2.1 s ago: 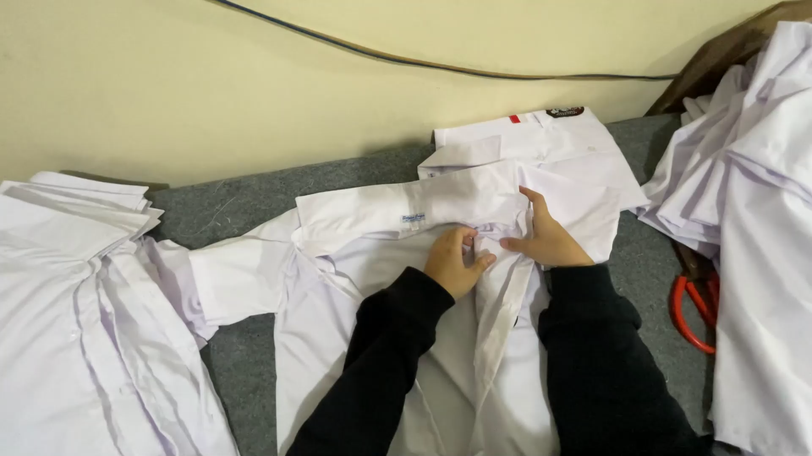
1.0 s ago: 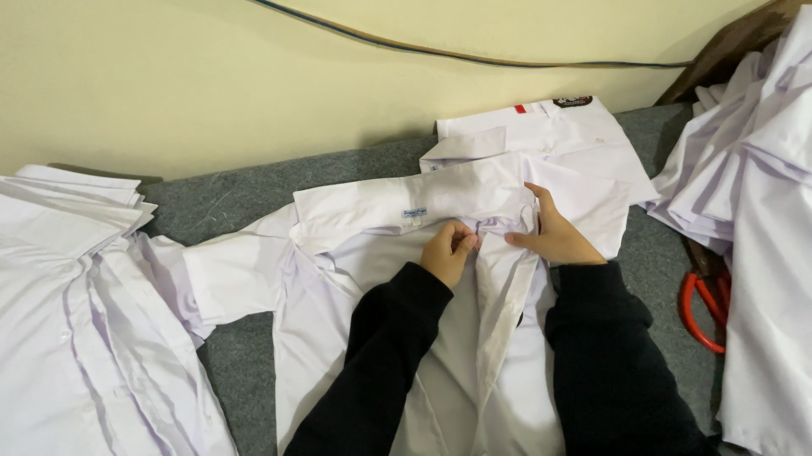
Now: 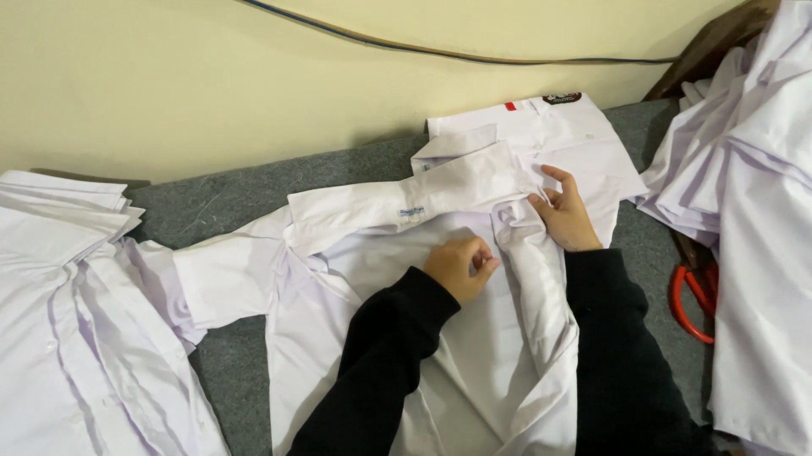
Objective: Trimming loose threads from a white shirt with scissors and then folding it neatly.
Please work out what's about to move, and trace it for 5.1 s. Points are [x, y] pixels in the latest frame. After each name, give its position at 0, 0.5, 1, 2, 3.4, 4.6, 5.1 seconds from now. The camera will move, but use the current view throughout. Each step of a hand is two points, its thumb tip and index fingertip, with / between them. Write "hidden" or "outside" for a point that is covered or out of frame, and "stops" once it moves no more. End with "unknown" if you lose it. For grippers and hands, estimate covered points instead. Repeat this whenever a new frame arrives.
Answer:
left hand: [495, 263]/[486, 260] [563, 369]/[543, 371] [560, 375]/[524, 379] [532, 261]/[513, 252] [533, 247]/[529, 245] [540, 252]/[535, 237] [533, 252]/[535, 244]
right hand: [536, 197]/[550, 170] [527, 197]/[528, 190] [527, 193]/[530, 192] [529, 195]/[530, 183] [520, 200]/[530, 177] [692, 310]/[728, 306] [678, 306]/[716, 310]

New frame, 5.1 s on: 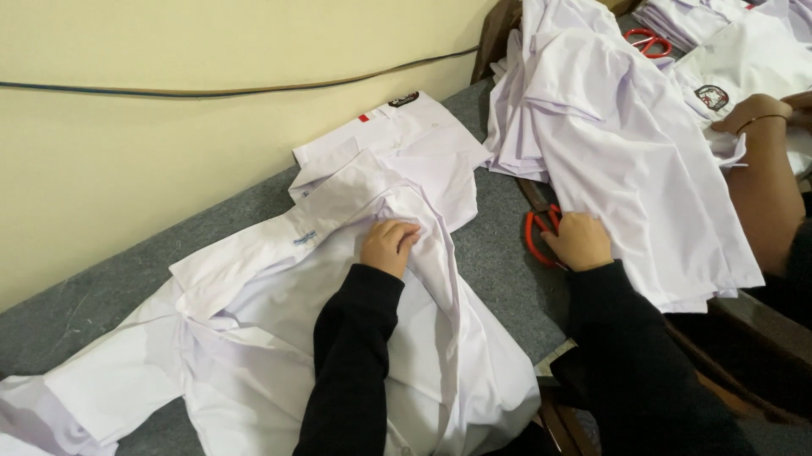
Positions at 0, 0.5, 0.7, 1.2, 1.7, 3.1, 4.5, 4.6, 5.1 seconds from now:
red-handled scissors: [543, 217] [528, 243] [542, 242] [487, 279] [475, 293] [463, 287] stops
left hand: [419, 234]/[417, 226] [418, 233]/[409, 233] [421, 233]/[414, 234] [411, 229]/[410, 236] [413, 231]/[410, 237] [411, 233]/[412, 243] stops
right hand: [543, 236]/[568, 228] [533, 274]/[550, 253] [544, 275]/[554, 255] [524, 281]/[492, 318] [517, 278]/[479, 333] [485, 281]/[467, 325] [482, 271]/[458, 321] [482, 273]/[459, 321] [485, 277]/[461, 324]

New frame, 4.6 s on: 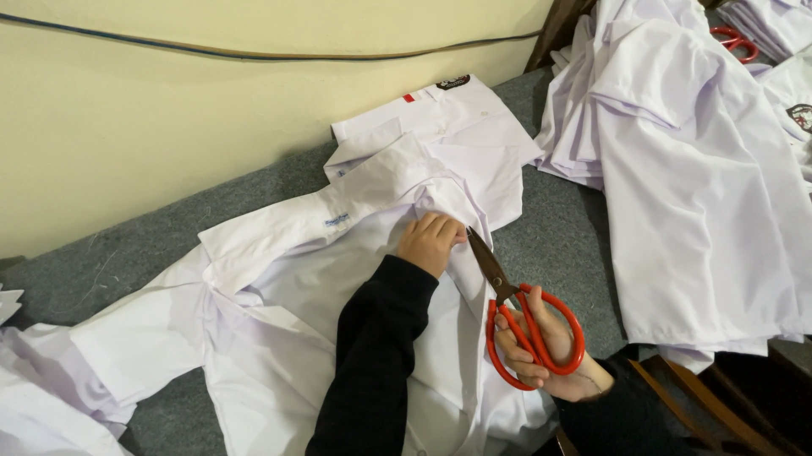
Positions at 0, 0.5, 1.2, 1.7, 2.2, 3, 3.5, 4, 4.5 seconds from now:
red-handled scissors: [507, 294] [508, 296] [504, 295] [505, 293] [505, 291] [551, 286] [542, 287] [526, 278] [517, 252]
left hand: [456, 230]/[457, 240] [455, 231]/[456, 241] [453, 231]/[457, 242] [455, 231]/[457, 243] [457, 230]/[457, 241] [429, 207]/[427, 208] [448, 224]/[436, 215] stops
right hand: [535, 284]/[503, 333] [536, 289]/[503, 335] [535, 285]/[498, 335] [537, 284]/[498, 338] [535, 286]/[495, 331] [556, 305]/[524, 318] [545, 304]/[546, 315] [560, 267]/[530, 317] [553, 228]/[531, 291]

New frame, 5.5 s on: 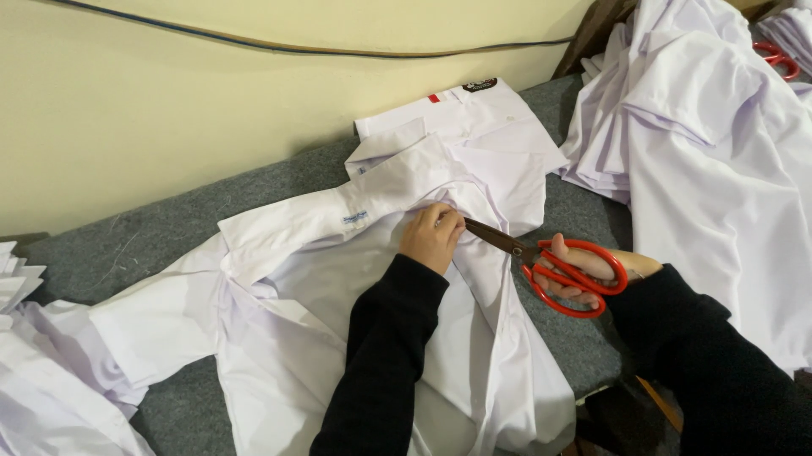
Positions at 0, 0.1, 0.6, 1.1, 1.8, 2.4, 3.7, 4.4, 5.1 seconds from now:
white short-sleeved shirt: [391, 326] [391, 326] [391, 325] [392, 326] [394, 326] [393, 327] [400, 314] [390, 322] [420, 321]
red-handled scissors: [528, 255] [528, 255] [525, 254] [524, 253] [556, 262] [602, 269] [582, 256] [589, 277] hidden
left hand: [462, 227]/[457, 226] [462, 227]/[457, 226] [462, 226]/[458, 225] [463, 226]/[458, 227] [450, 210]/[448, 213] [443, 211]/[444, 214] [18, 223]/outside [289, 297]/[277, 334] [427, 278]/[427, 265]
right hand: [556, 232]/[541, 290] [556, 232]/[541, 289] [557, 226]/[533, 292] [553, 231]/[537, 287] [607, 251]/[569, 307] [582, 277]/[621, 295] [575, 274]/[612, 267] [488, 375]/[487, 323] [660, 292]/[650, 254]

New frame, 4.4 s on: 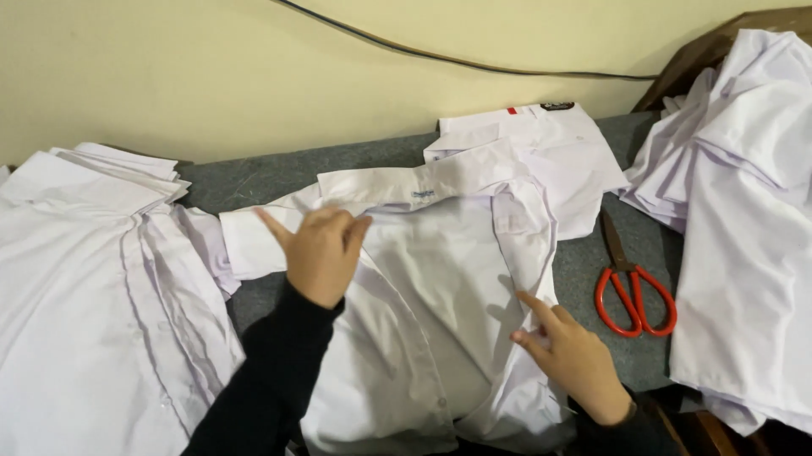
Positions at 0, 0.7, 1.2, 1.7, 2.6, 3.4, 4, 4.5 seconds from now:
white short-sleeved shirt: [431, 298] [458, 305] [461, 298] [461, 302] [468, 302] [462, 294] [462, 302] [467, 302]
left hand: [371, 217]/[354, 246] [475, 248]/[478, 240] [499, 209]/[525, 192] [512, 207]/[512, 196] [519, 204]/[533, 208] [407, 377]/[405, 377] [158, 438]/[170, 406] [179, 411]/[186, 384]
right hand: [512, 335]/[520, 296] [693, 303]/[692, 268] [662, 311]/[697, 257] [688, 323]/[684, 264] [699, 313]/[705, 292] [662, 320]/[667, 312] [655, 308]/[664, 294] [660, 304]/[676, 282]

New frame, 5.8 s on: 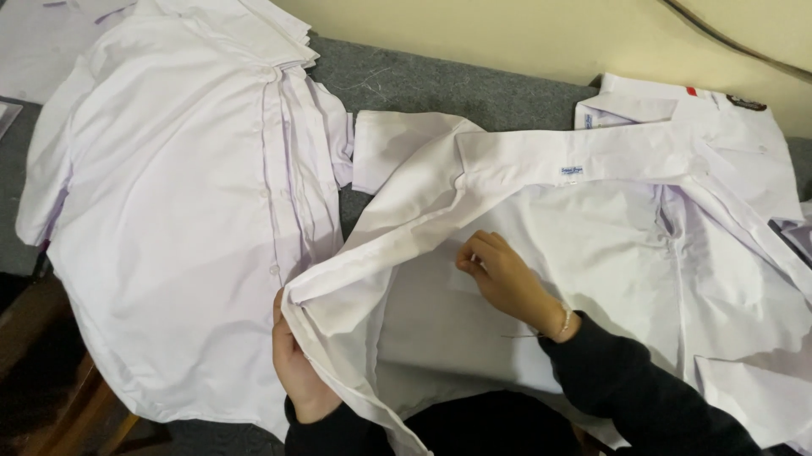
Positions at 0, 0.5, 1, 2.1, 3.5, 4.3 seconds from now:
white short-sleeved shirt: [558, 285] [550, 259] [566, 258] [572, 292] [576, 273] [580, 274]
left hand: [296, 310]/[299, 282] [437, 361]/[449, 349] [45, 294]/[72, 258] [441, 369]/[452, 361] [463, 134]/[449, 142] [482, 167]/[462, 129]
right hand: [466, 263]/[464, 269] [437, 73]/[435, 87] outside/[368, 2] [741, 294]/[772, 269] [747, 192]/[734, 196] [750, 205]/[727, 227]

